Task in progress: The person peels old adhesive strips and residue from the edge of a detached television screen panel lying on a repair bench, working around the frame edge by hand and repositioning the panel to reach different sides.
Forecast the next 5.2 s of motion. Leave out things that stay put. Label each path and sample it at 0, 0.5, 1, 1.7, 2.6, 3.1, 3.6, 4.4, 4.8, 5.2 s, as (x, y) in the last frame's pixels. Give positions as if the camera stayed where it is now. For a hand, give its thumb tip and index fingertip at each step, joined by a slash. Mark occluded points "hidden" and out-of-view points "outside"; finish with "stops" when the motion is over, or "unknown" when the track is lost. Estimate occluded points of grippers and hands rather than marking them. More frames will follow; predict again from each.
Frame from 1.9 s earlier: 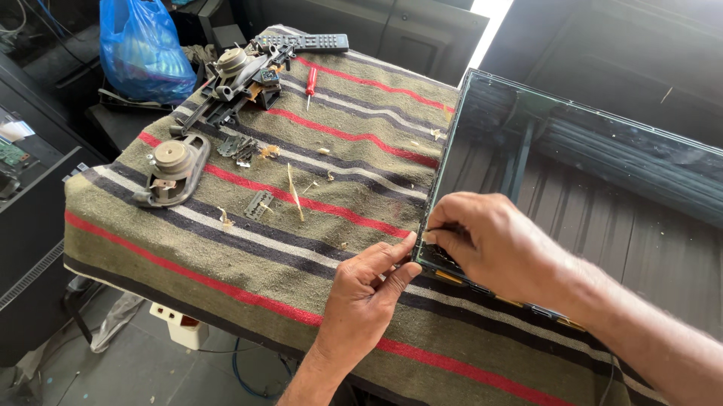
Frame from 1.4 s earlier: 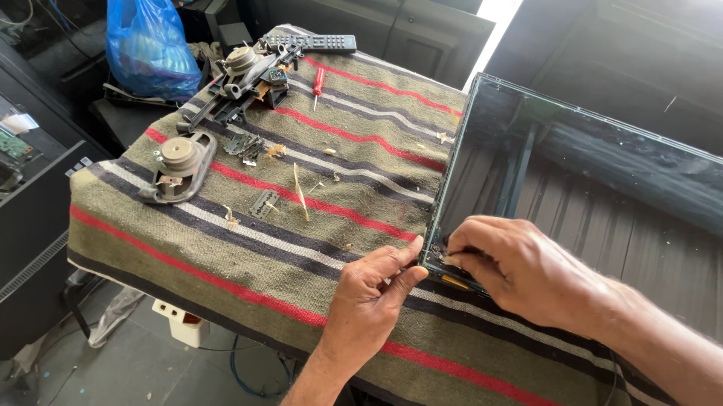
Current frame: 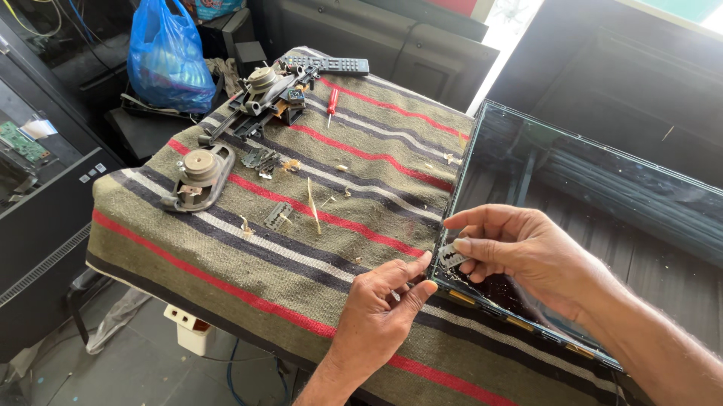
double-edge razor blade: (453, 253) (469, 255) (483, 250) (317, 182) (289, 197) stops
double-edge razor blade: (278, 214) (278, 214) (278, 214) (285, 208) (435, 222) (483, 254) (448, 260) (451, 272) (443, 261) (461, 275)
left hand: (437, 288)/(436, 253) (447, 284)/(445, 252) (305, 229)/(300, 215) (308, 223)/(299, 226) (405, 249)/(417, 247) (420, 298)/(420, 260) (428, 290)/(425, 254) (433, 288)/(428, 256) stops
right hand: (465, 242)/(449, 228) (477, 264)/(466, 249) (491, 253)/(483, 236) (328, 179)/(317, 172) (450, 223)/(445, 227) (483, 254)/(477, 260) (449, 261)/(451, 255) (461, 280)/(466, 270) (453, 263)/(453, 256) (473, 280)/(474, 267)

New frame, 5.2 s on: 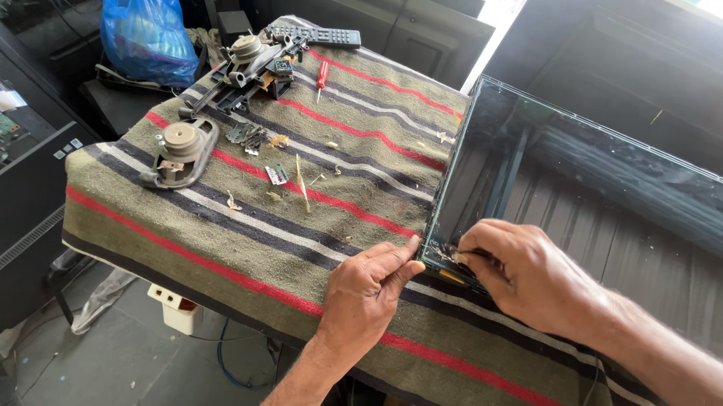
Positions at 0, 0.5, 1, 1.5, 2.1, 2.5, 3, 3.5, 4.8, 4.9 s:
double-edge razor blade: (452, 255) (441, 251) (433, 244) (448, 247) (458, 261) (434, 241) (449, 256) (435, 247) (440, 242) (440, 241)
right hand: (463, 260)/(464, 247) (451, 258)/(454, 247) (441, 250)/(444, 241) (461, 253)/(463, 246) (468, 267)/(470, 256) (441, 246)/(444, 239) (461, 260)/(461, 250) (443, 253)/(447, 245) (453, 247)/(454, 241) (450, 245)/(451, 240)

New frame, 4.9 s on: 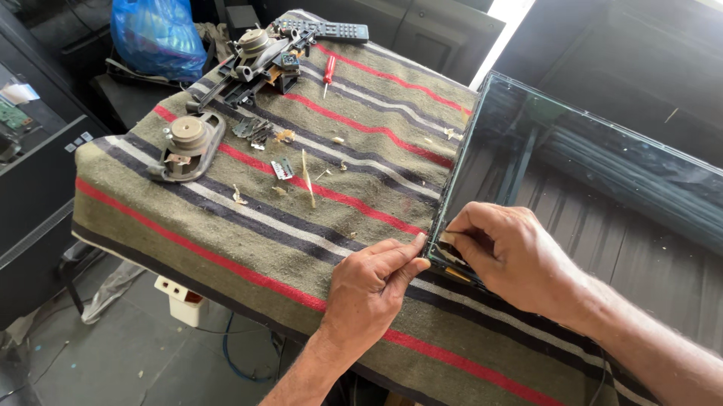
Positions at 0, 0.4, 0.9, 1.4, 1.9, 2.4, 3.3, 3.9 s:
double-edge razor blade: (445, 238) (439, 245) (444, 237) (439, 249) (440, 239) (443, 252) (445, 250) (439, 250)
right hand: (455, 243)/(456, 237) (448, 251)/(452, 245) (455, 241)/(454, 236) (451, 256)/(455, 250) (448, 244)/(451, 238) (452, 256)/(459, 252) (458, 251)/(458, 244) (451, 255)/(454, 248)

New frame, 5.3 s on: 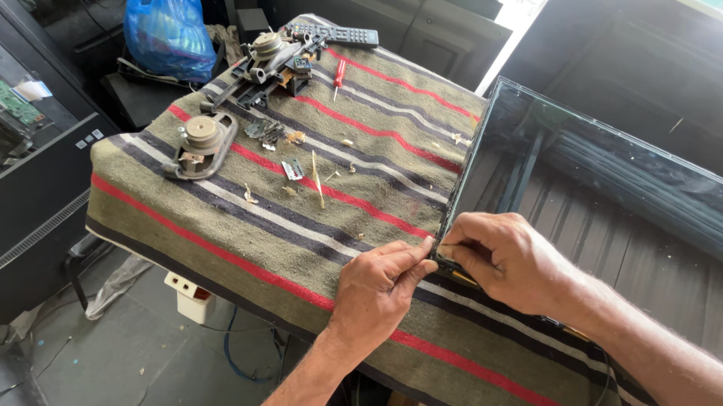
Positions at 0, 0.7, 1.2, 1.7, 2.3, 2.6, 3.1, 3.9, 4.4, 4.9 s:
double-edge razor blade: (442, 250) (441, 249) (440, 255) (436, 254) (441, 245) (434, 236) (429, 223) (427, 202) (431, 199) (434, 241)
left hand: (435, 269)/(434, 240) (432, 268)/(431, 239) (432, 267)/(429, 237) (424, 264)/(426, 231) (418, 261)/(422, 240) (418, 254)/(416, 247) (396, 248)/(405, 241) (366, 180)/(371, 175) (377, 187)/(382, 190) (364, 212)/(365, 205)
right hand: (450, 253)/(452, 247) (449, 255)/(449, 246) (452, 260)/(454, 255) (448, 258)/(451, 252) (448, 246)/(451, 244) (441, 239)/(446, 236) (432, 225)/(439, 226) (428, 201)/(426, 210) (436, 201)/(434, 204) (440, 243)/(439, 239)

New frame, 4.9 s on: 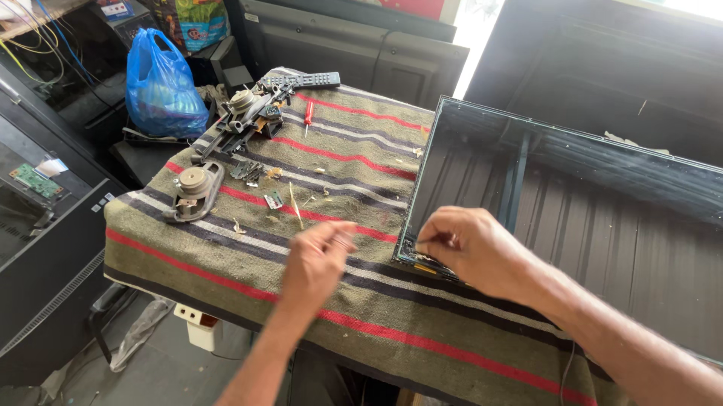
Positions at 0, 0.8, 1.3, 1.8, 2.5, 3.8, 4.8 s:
double-edge razor blade: (419, 248) (415, 249) hidden hidden (425, 235) (459, 253) (480, 261)
television screen panel: (576, 221) (574, 216) (568, 205) (558, 201) (568, 204) (577, 207) (581, 215)
left hand: (352, 231)/(354, 224) (404, 257)/(404, 230) (397, 241)/(401, 219) (398, 246)/(401, 223) (397, 241)/(402, 220) (394, 236)/(395, 216) (398, 248)/(403, 231)
right hand: (424, 249)/(424, 245) (417, 251)/(425, 244) (405, 240)/(418, 232) (428, 245)/(419, 240) (428, 238)/(438, 229) (456, 256)/(466, 253) (472, 257)/(478, 266)

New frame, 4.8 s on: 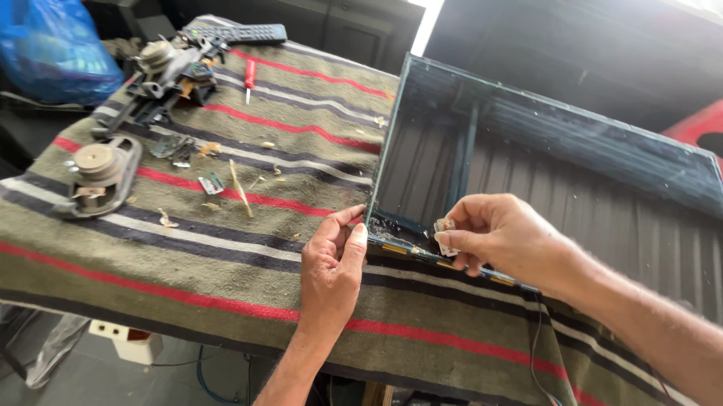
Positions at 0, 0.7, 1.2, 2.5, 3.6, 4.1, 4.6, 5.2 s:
double-edge razor blade: (446, 236) (447, 235) (440, 237) (440, 211) (401, 228) (400, 235) (420, 242) (404, 235)
television screen panel: (548, 186) (532, 185) stops
left hand: (362, 228)/(367, 209) (419, 261)/(421, 244) (368, 219)/(368, 222) (373, 227)/(371, 204) (377, 234)/(375, 204) stops
right hand: (439, 232)/(444, 241) (439, 235)/(450, 241) (428, 236)/(441, 245) (434, 215)/(448, 214) (403, 230)/(407, 223) (404, 237)/(405, 230) (423, 244)/(422, 234) (412, 238)/(412, 230)

